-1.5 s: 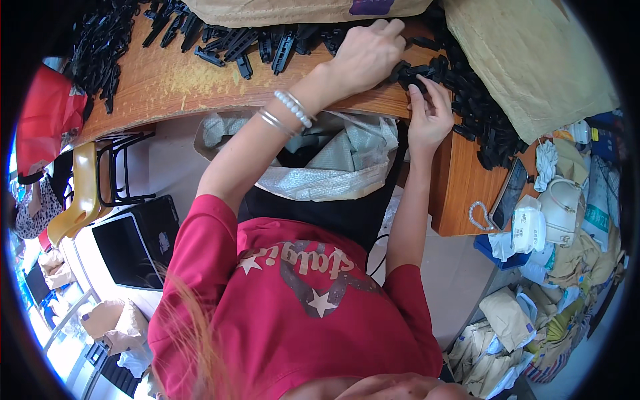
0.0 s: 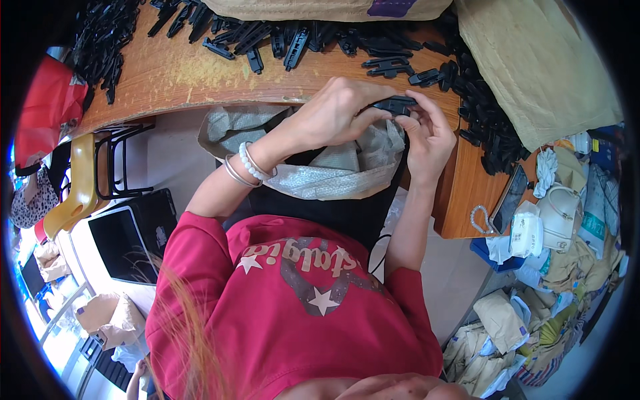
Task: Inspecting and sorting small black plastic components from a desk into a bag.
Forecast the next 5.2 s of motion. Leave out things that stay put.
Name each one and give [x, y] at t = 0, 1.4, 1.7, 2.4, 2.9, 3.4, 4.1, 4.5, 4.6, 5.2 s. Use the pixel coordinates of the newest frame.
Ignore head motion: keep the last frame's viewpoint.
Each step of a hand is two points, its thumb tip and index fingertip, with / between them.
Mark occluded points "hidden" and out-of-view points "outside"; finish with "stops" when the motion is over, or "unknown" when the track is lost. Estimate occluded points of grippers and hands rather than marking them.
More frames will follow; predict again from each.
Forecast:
long black plastic piece: hidden [342, 72] [349, 98] [370, 120] hidden hidden hidden hidden hidden hidden
short black plastic piece: hidden [415, 93] [391, 112] [378, 126] hidden hidden hidden hidden hidden hidden
long black plastic piece: [386, 62] [386, 62] [386, 62] [386, 62] [386, 62] [383, 78] [379, 103] [363, 94] [356, 87] hidden
short black plastic piece: [423, 77] [423, 77] [423, 77] [423, 77] [422, 79] [430, 84] [381, 114] [371, 103] [356, 98] hidden
left hand: [386, 117]/[398, 92] [346, 84]/[332, 67] [347, 89]/[344, 93] [359, 135]/[371, 110] [366, 119]/[363, 108] [375, 73]/[372, 59] [376, 125]/[385, 100] [384, 80]/[368, 90] [390, 60]/[366, 71] [388, 58]/[380, 42]
right hand: [397, 114]/[408, 91] [418, 100]/[419, 89] [401, 121]/[396, 103] [376, 130]/[385, 108] [434, 83]/[432, 67] [424, 94]/[431, 78] [388, 117]/[401, 91] [419, 96]/[422, 84] [422, 86]/[430, 76] [427, 98]/[431, 86]

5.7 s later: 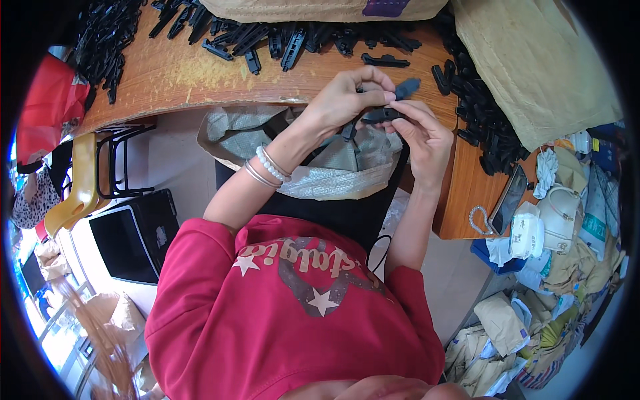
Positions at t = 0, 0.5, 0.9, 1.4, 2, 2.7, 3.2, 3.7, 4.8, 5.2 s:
long black plastic piece: [392, 96] [383, 101] [386, 108] hidden hidden hidden hidden hidden hidden hidden
long black plastic piece: [385, 61] [385, 61] [385, 61] [385, 61] [390, 65] [397, 95] [397, 68] hidden hidden hidden
short black plastic piece: [440, 79] [440, 79] [440, 79] [441, 78] [413, 94] [402, 102] [400, 80] hidden hidden hidden
long black plastic piece: hidden hidden hidden hidden hidden hidden hidden [415, 51] [343, 125] hidden
short black plastic piece: hidden hidden hidden hidden [450, 72] [450, 72] [452, 76] [433, 83] [354, 128] hidden
handful of short black plastic pieces: [500, 154] [500, 154] [500, 154] [500, 154] [500, 154] [500, 154] [500, 154] [500, 154] [500, 154] [499, 141]
left hand: [393, 95]/[394, 87] [368, 121]/[391, 93] [377, 130]/[385, 106] [352, 141]/[347, 125] [397, 69]/[399, 61] [389, 110]/[400, 89] [425, 60]/[388, 65] [397, 55]/[407, 47] [344, 142]/[342, 122] [435, 145]/[454, 131]
right hand: [398, 119]/[396, 102] [403, 121]/[406, 105] [389, 123]/[400, 99] [433, 89]/[439, 84] [419, 96]/[421, 83] [401, 109]/[415, 90] [446, 78]/[454, 74] [438, 93]/[439, 81] [436, 125]/[441, 118] [503, 146]/[510, 142]

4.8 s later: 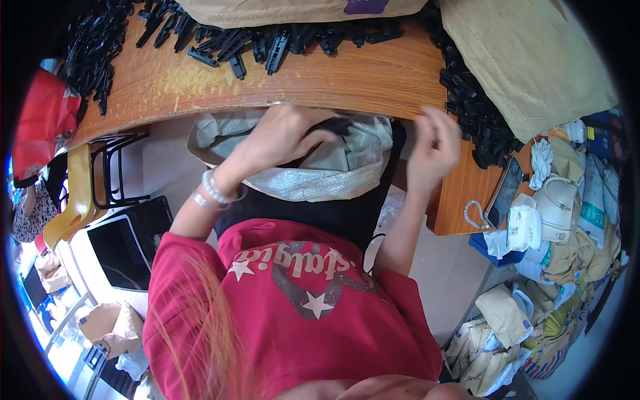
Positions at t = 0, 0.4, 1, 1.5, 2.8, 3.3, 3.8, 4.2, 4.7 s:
handful of short black plastic pieces: [493, 147] [491, 133] [495, 132] [444, 82] [390, 66] stops
long black plastic piece: hidden hidden hidden hidden [342, 103] [363, 117] [353, 128] hidden hidden
short black plastic piece: hidden hidden hidden hidden [450, 106] [373, 128] [364, 134] hidden hidden
long black plastic piece: [277, 52] [277, 52] [277, 52] [277, 52] [277, 52] [277, 52] [277, 52] [290, 65] [307, 82]
short black plastic piece: hidden hidden hidden hidden [420, 90] [420, 90] [420, 90] [426, 92] [389, 105]
left hand: [332, 142]/[330, 122] [425, 140]/[444, 126] [477, 153]/[486, 145] [430, 107]/[440, 96] [344, 89]/[358, 106] [365, 144]/[369, 126] [354, 147]/[366, 117] [292, 53]/[276, 43] [316, 89]/[315, 79]
right hand: [425, 121]/[430, 113] [495, 138]/[503, 134] [504, 147]/[499, 137] [459, 98]/[464, 87] [441, 105]/[445, 94] [372, 137]/[379, 120] [375, 131]/[378, 117] [421, 95]/[433, 85] [403, 115]/[402, 95]

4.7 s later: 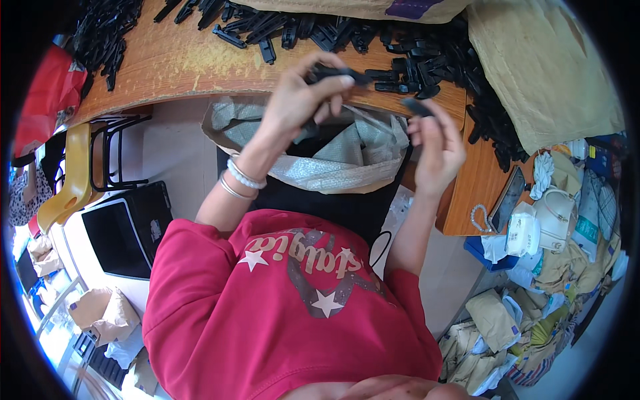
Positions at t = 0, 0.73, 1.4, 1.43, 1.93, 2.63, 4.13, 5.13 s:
long black plastic piece: [340, 75] [365, 121] hidden hidden hidden hidden hidden hidden
short black plastic piece: [417, 107] [372, 129] hidden hidden hidden hidden hidden hidden
long black plastic piece: hidden hidden hidden hidden [330, 58] [337, 78] hidden hidden
short black plastic piece: hidden hidden [428, 83] [429, 82] [371, 101] [360, 101] hidden hidden
long black plastic piece: hidden hidden hidden hidden hidden hidden [299, 50] [351, 90]
short black plastic piece: hidden hidden hidden hidden hidden hidden [408, 67] [356, 101]
left hand: [347, 83]/[346, 73] [366, 140]/[374, 111] [333, 95]/[331, 81] [329, 80]/[328, 67] [317, 67]/[321, 54] [327, 59]/[335, 62] [305, 53]/[288, 54] [363, 108]/[366, 92]
right hand: [427, 118]/[427, 100] [377, 128]/[392, 113] [426, 82]/[435, 77] [424, 80]/[433, 75] [370, 98]/[372, 89] [367, 101]/[364, 91] [400, 60]/[409, 56] [372, 106]/[371, 89]

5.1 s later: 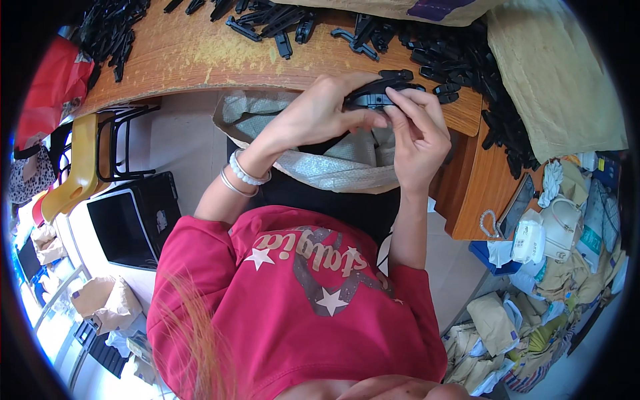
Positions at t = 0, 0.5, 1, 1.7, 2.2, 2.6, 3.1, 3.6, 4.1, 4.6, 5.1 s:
long black plastic piece: [370, 89] [379, 99] [318, 55] hidden hidden hidden hidden hidden hidden hidden hidden
short black plastic piece: [375, 101] [384, 105] [324, 66] hidden hidden hidden hidden hidden hidden hidden hidden
long black plastic piece: hidden hidden hidden [371, 53] [382, 95] [380, 105] hidden hidden hidden hidden hidden
short black plastic piece: [406, 87] [406, 87] [406, 91] [411, 96] [391, 110] [380, 116] hidden hidden hidden hidden hidden
long black plastic piece: hidden hidden hidden hidden [354, 47] [354, 47] [354, 47] [382, 72] [370, 94] [334, 79] hidden
short black plastic piece: [396, 75] [396, 75] [396, 75] [396, 75] [396, 75] [396, 75] [393, 75] [384, 91] [378, 104] [347, 89] hidden
left hand: [382, 109]/[384, 92] [371, 115]/[384, 88] [341, 20]/[334, 43] [369, 55]/[362, 49] [373, 97]/[377, 97] [367, 123]/[378, 100] [348, 96]/[358, 74] [373, 73]/[376, 68] [369, 113]/[382, 88] [356, 67]/[348, 75] [340, 46]/[335, 30]
right hand: [391, 107]/[391, 89] [386, 109]/[396, 86] [410, 96]/[416, 92] [411, 100]/[408, 87] [396, 120]/[400, 99] [386, 120]/[396, 97] [402, 88]/[403, 72] [387, 96]/[390, 81] [380, 109]/[396, 84] [436, 99]/[440, 91] [440, 100]/[452, 97]

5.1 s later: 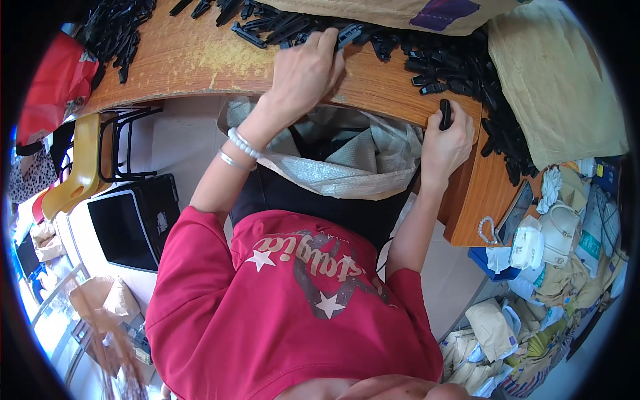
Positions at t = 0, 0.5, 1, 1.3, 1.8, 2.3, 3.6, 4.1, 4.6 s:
long black plastic piece: [345, 37] [381, 94] [378, 115] hidden hidden hidden hidden hidden hidden
short black plastic piece: [445, 113] [390, 116] [383, 122] hidden hidden hidden hidden hidden hidden
brown paper sack with purple print: [392, 12] [392, 12] [392, 12] [392, 12] outside outside [391, 3] stops
handful of long black plastic pieces: hidden hidden hidden hidden hidden [365, 27] [346, 54] [341, 48] [343, 46]
left hand: [342, 55]/[338, 39] [376, 102]/[380, 104] [372, 136]/[382, 110] [357, 145]/[361, 118] outside/[348, 8] outside [369, 71]/[372, 21] [328, 98]/[348, 77] [356, 90]/[360, 80]
right hand: [440, 109]/[451, 105] [399, 123]/[405, 105] [388, 129]/[399, 105] [402, 127]/[403, 113] [360, 57]/[385, 34] [332, 34]/[411, 6] [371, 27]/[376, 20] [431, 96]/[432, 69] [427, 110]/[436, 89]

